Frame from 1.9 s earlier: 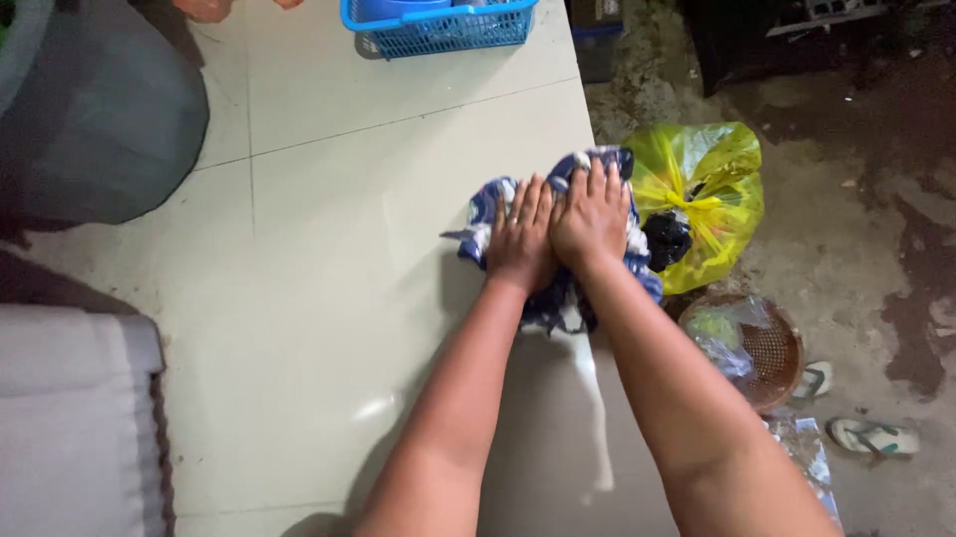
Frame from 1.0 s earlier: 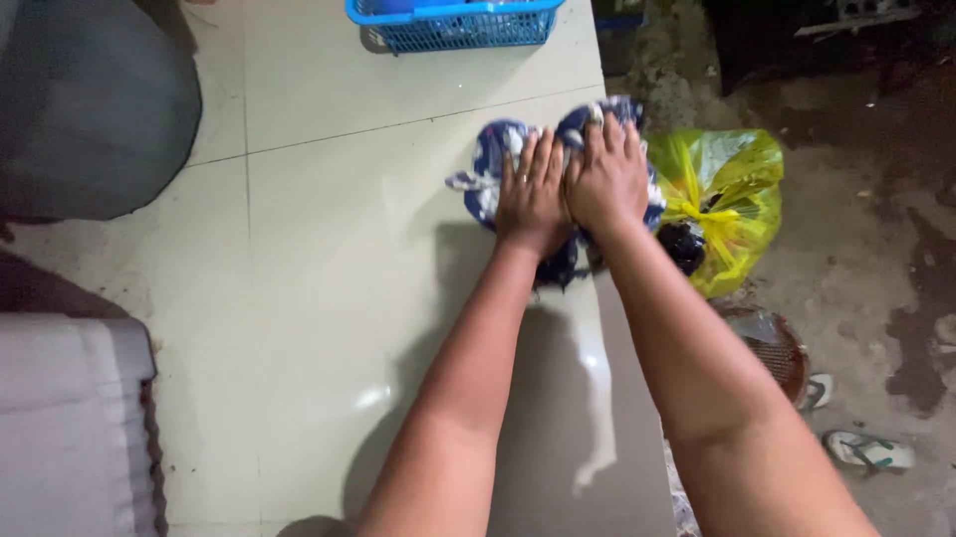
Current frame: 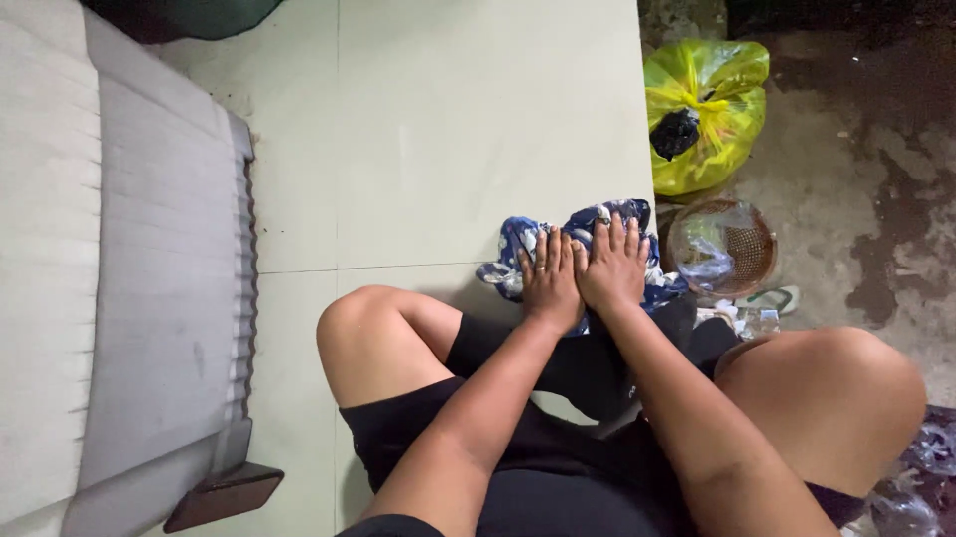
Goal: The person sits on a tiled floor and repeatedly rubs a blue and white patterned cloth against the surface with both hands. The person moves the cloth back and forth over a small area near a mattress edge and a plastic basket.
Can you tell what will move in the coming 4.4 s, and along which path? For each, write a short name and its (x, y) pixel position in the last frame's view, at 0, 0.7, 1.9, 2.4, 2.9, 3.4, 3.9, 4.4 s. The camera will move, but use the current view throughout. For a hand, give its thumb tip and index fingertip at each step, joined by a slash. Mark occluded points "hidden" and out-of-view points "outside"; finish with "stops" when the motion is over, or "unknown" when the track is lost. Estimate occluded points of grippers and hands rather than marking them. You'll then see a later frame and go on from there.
blue and white patterned cloth: (580, 265) (541, 130) (536, 156) (553, 260) (554, 210) (538, 105) (527, 18) (525, 65)
left hand: (569, 269)/(567, 234) (529, 131)/(530, 87) (526, 163)/(522, 128) (537, 248)/(536, 218) (541, 196)/(535, 165) (527, 83)/(523, 58) (513, 3)/outside (516, 49)/(510, 23)
right hand: (575, 243)/(599, 221) (534, 95)/(546, 76) (529, 137)/(534, 117) (547, 234)/(567, 214) (549, 182)/(558, 163) (532, 71)/(541, 56) outside (520, 42)/(529, 22)

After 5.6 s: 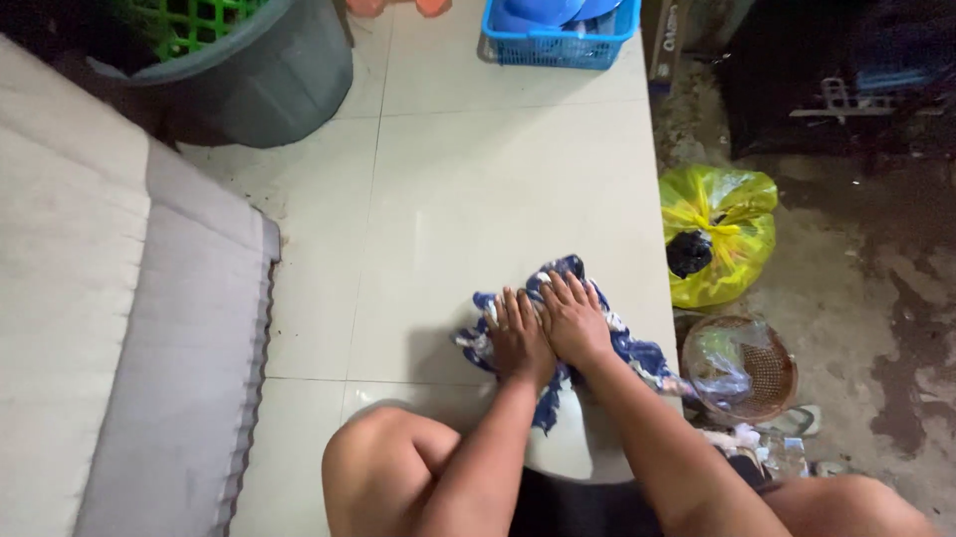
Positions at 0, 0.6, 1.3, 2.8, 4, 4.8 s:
blue and white patterned cloth: (550, 331) (513, 202) (498, 182) (496, 304) (465, 168) (524, 390)
left hand: (536, 319)/(522, 292) (504, 193)/(493, 166) (489, 171)/(486, 150) (480, 295)/(465, 266) (454, 153)/(452, 133) (501, 366)/(497, 346)
right hand: (540, 310)/(543, 289) (504, 178)/(507, 162) (492, 163)/(500, 146) (486, 282)/(489, 257) (460, 145)/(469, 128) (515, 363)/(523, 336)

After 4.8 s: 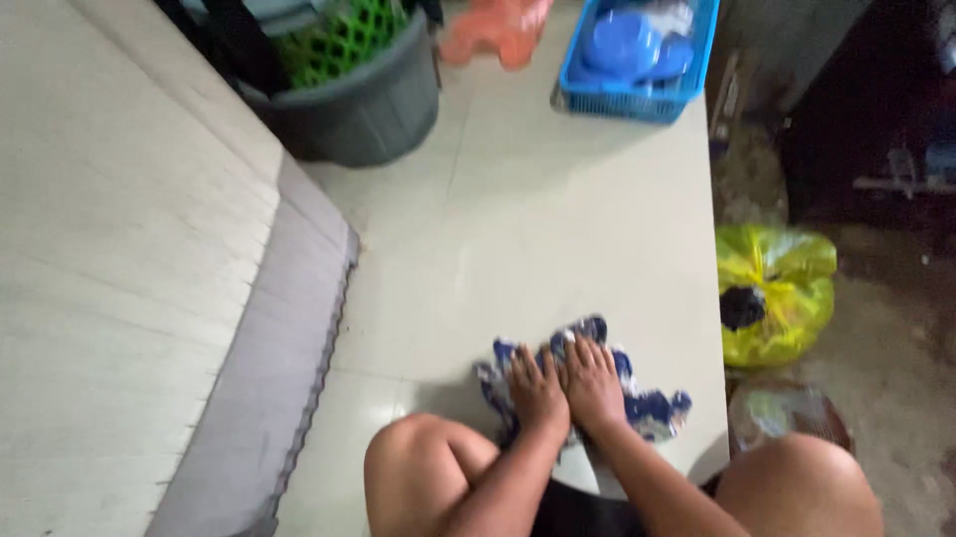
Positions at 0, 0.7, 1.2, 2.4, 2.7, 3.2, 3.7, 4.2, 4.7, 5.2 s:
blue and white patterned cloth: (568, 385) (564, 331) (554, 248) (537, 271) (530, 354) (476, 368) (465, 283) (472, 204) (473, 199) (533, 300)
left hand: (548, 359)/(546, 340) (554, 311)/(543, 285) (546, 231)/(541, 207) (535, 258)/(524, 239) (514, 345)/(513, 316) (461, 353)/(447, 334) (455, 267)/(445, 252) (460, 181)/(451, 170) (463, 183)/(459, 169) (527, 290)/(517, 270)
right hand: (561, 358)/(570, 335) (557, 303)/(566, 289) (550, 220)/(558, 209) (536, 256)/(541, 236) (527, 339)/(530, 313) (463, 357)/(456, 328) (452, 263)/(449, 245) (457, 181)/(460, 169) (466, 177)/(469, 161) (522, 285)/(531, 263)

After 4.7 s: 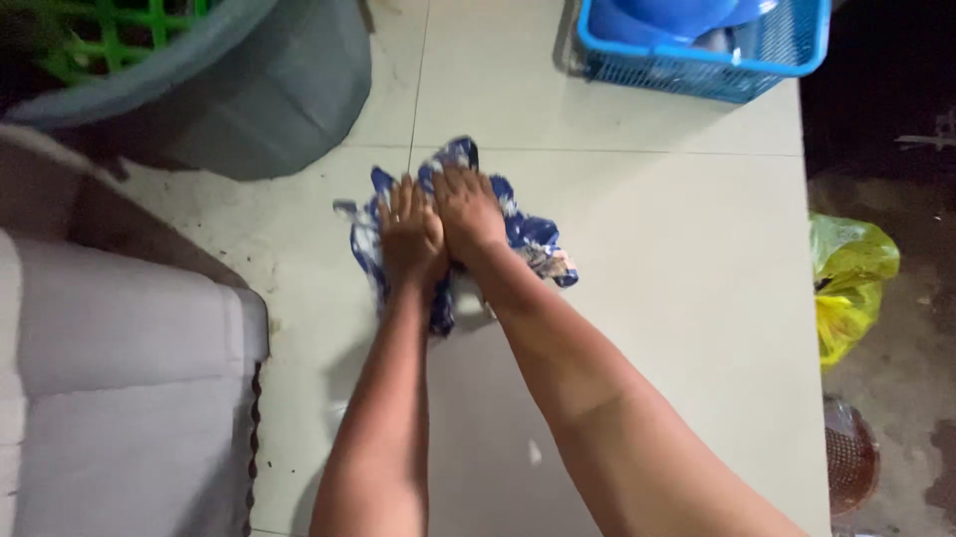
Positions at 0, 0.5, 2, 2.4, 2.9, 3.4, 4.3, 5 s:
blue and white patterned cloth: (445, 231) (554, 409) (701, 411) (695, 292) (699, 406) outside (728, 401) (740, 417)
left hand: (427, 205)/(418, 181) (544, 395)/(526, 360) (701, 377)/(702, 346) (696, 264)/(705, 228) (701, 389)/(701, 359) outside (724, 380)/(750, 343) (747, 418)/(759, 382)
right hand: (432, 198)/(435, 172) (538, 393)/(549, 354) (708, 367)/(728, 344) (715, 253)/(738, 232) (711, 375)/(736, 356) outside (749, 350)/(778, 338) (759, 380)/(783, 369)

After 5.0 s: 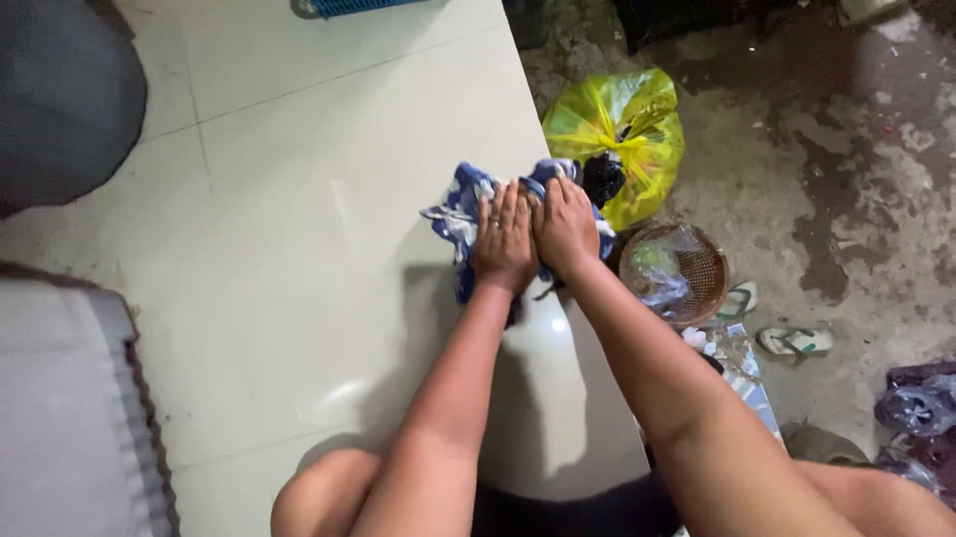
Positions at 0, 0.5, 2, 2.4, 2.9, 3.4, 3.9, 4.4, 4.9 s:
blue and white patterned cloth: (526, 230) (559, 384) (532, 184) (535, 246) (525, 382) (535, 411) (538, 425) (507, 491) (453, 375)
left hand: (525, 226)/(523, 194) (566, 392)/(564, 352) (530, 183)/(529, 136) (536, 250)/(536, 213) (528, 394)/(521, 355) (534, 408)/(538, 367) (530, 428)/(528, 386) (489, 488)/(474, 460) (429, 358)/(402, 329)
right hand: (531, 196)/(549, 182) (574, 351)/(595, 341) (539, 143)/(566, 116) (543, 226)/(546, 207) (529, 371)/(535, 354) (539, 418)/(559, 389) (538, 427)/(552, 399) (496, 486)/(494, 450) (440, 358)/(434, 327)

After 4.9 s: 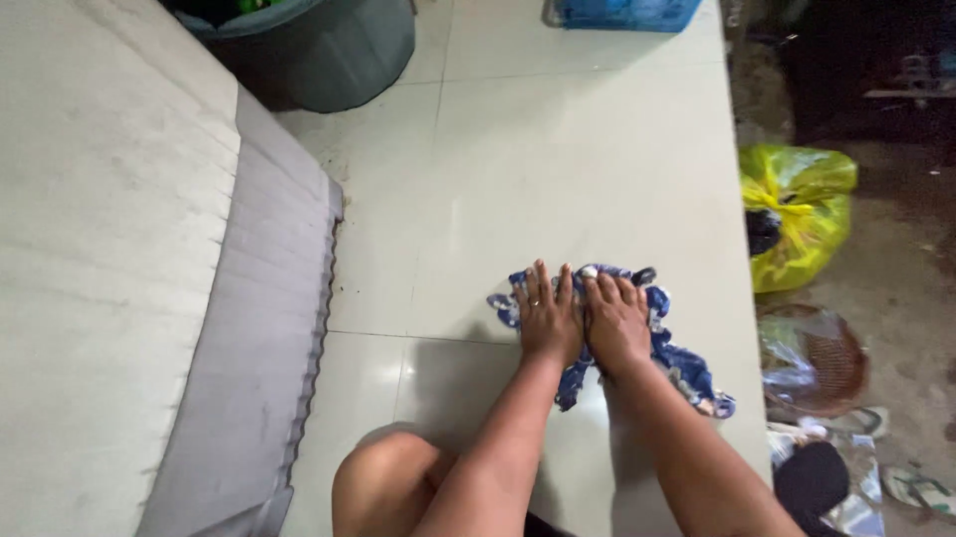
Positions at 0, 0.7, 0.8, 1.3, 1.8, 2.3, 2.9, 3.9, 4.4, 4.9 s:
blue and white patterned cloth: (595, 325) (570, 303) (547, 317) (397, 350) (383, 290) (395, 219) (411, 280) (397, 197) (397, 215) (399, 249)
left hand: (579, 301)/(567, 267) (546, 291)/(561, 262) (518, 306)/(532, 280) (370, 362)/(362, 333) (370, 303)/(369, 304) (384, 229)/(375, 196) (396, 295)/(383, 260) (374, 195)/(356, 180) (394, 216)/(368, 204) (393, 245)/(361, 225)
right hand: (586, 307)/(588, 281) (558, 296)/(580, 266) (531, 315)/(547, 283) (386, 353)/(366, 330) (365, 282)/(353, 269) (384, 206)/(380, 178) (399, 285)/(390, 255) (372, 187)/(365, 173) (375, 204)/(369, 200) (374, 226)/(362, 223)

